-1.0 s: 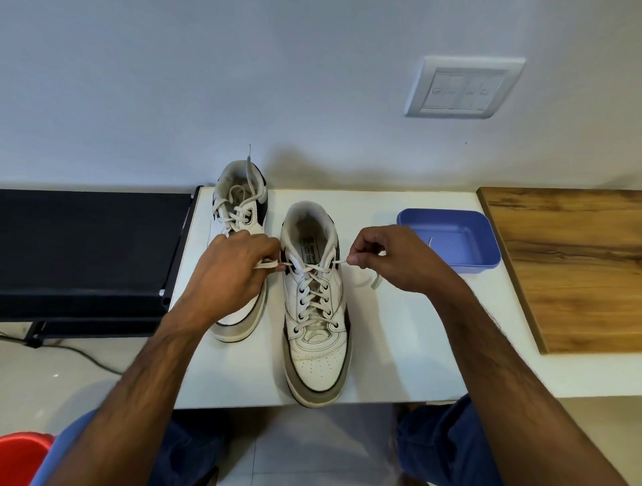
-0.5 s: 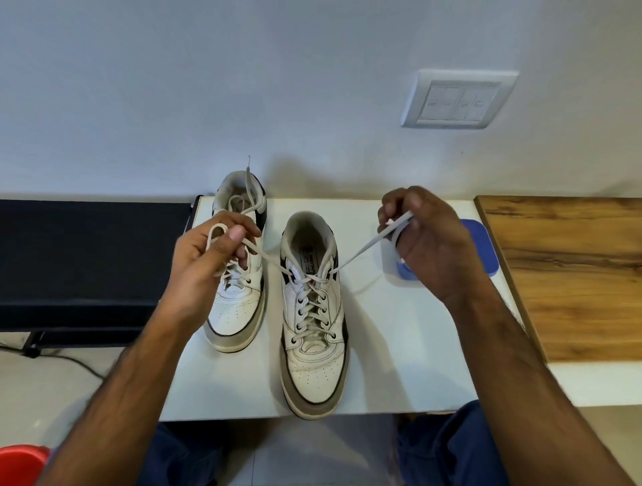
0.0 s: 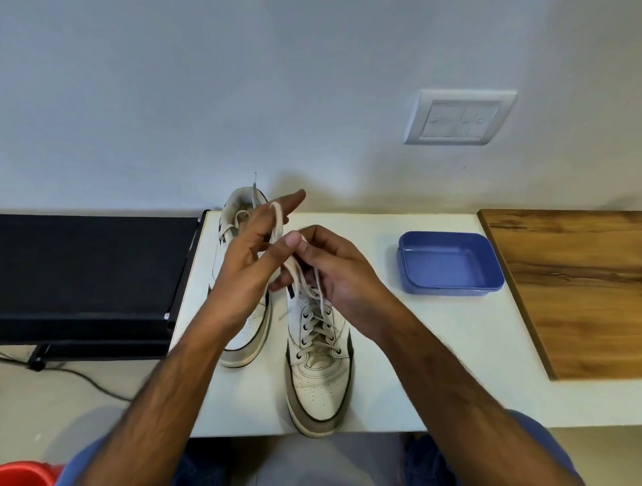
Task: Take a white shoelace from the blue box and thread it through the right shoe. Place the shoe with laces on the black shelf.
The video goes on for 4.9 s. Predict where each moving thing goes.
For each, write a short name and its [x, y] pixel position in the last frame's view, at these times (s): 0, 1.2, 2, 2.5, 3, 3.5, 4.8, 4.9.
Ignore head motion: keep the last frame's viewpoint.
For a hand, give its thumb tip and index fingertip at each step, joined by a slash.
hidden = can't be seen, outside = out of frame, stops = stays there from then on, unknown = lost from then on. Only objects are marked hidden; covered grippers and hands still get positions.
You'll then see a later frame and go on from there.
white sneaker with dark trim: [318, 341] [318, 341] [318, 341] [318, 349] [313, 380] [271, 351] [134, 351] [0, 344]
white sneaker with dark trim: [242, 278] [242, 278] [242, 278] [242, 278] [232, 282] [310, 262] [263, 322] [174, 316]
white shoelace: [309, 291] [318, 285] [318, 291] [315, 343] [313, 371] [228, 326] [151, 280] [44, 261]
left hand: [298, 235]/[306, 203] [312, 231]/[321, 229] [297, 232]/[300, 223] [350, 290]/[326, 276] [340, 311]/[328, 292] [332, 362]/[344, 324] [146, 379]/[137, 343] [34, 394]/[31, 347]
right hand: [299, 238]/[290, 246] [321, 254]/[312, 252] [330, 256]/[310, 238] [330, 248]/[317, 238] [285, 234]/[250, 233] [324, 261]/[324, 242] [257, 371]/[279, 338] [177, 375]/[205, 337]

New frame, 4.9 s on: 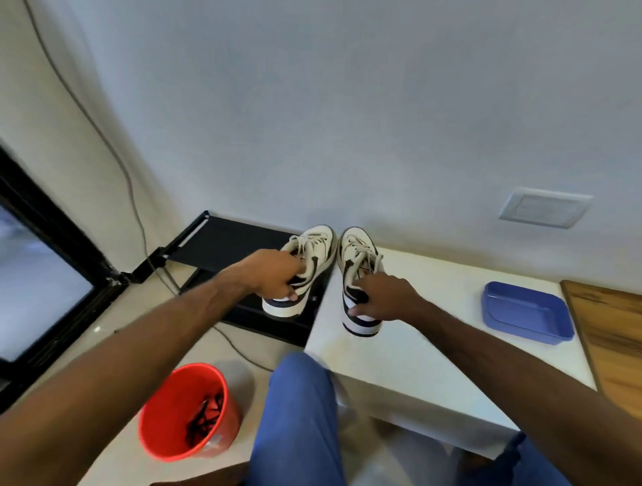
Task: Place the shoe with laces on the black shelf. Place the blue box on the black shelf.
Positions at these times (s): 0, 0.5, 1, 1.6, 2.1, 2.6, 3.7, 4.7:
white sneaker with dark trim: [301, 271] [175, 333] [230, 312] [262, 304] [261, 314] stops
white sneaker with dark trim: [360, 280] [232, 327] [266, 315] [290, 309] [288, 321] stops
white shoelace: [308, 243] [183, 300] [234, 291] [265, 292] hidden hidden hidden hidden
blue plastic box: [527, 312] [527, 312] [527, 312] [527, 312] [527, 312] [527, 312] [262, 281] [243, 300]
left hand: [297, 298]/[294, 279] [183, 346]/[179, 330] [233, 332]/[231, 323] [261, 322]/[263, 313] [272, 310]/[276, 310] [434, 316]/[433, 306] [223, 297]/[229, 289] [223, 304]/[222, 304]
right hand: [348, 312]/[361, 299] [217, 348]/[232, 331] [255, 328]/[262, 321] [280, 318]/[284, 315] [284, 311]/[286, 310] [482, 315]/[482, 298] [280, 296]/[273, 292] [266, 295]/[261, 270]

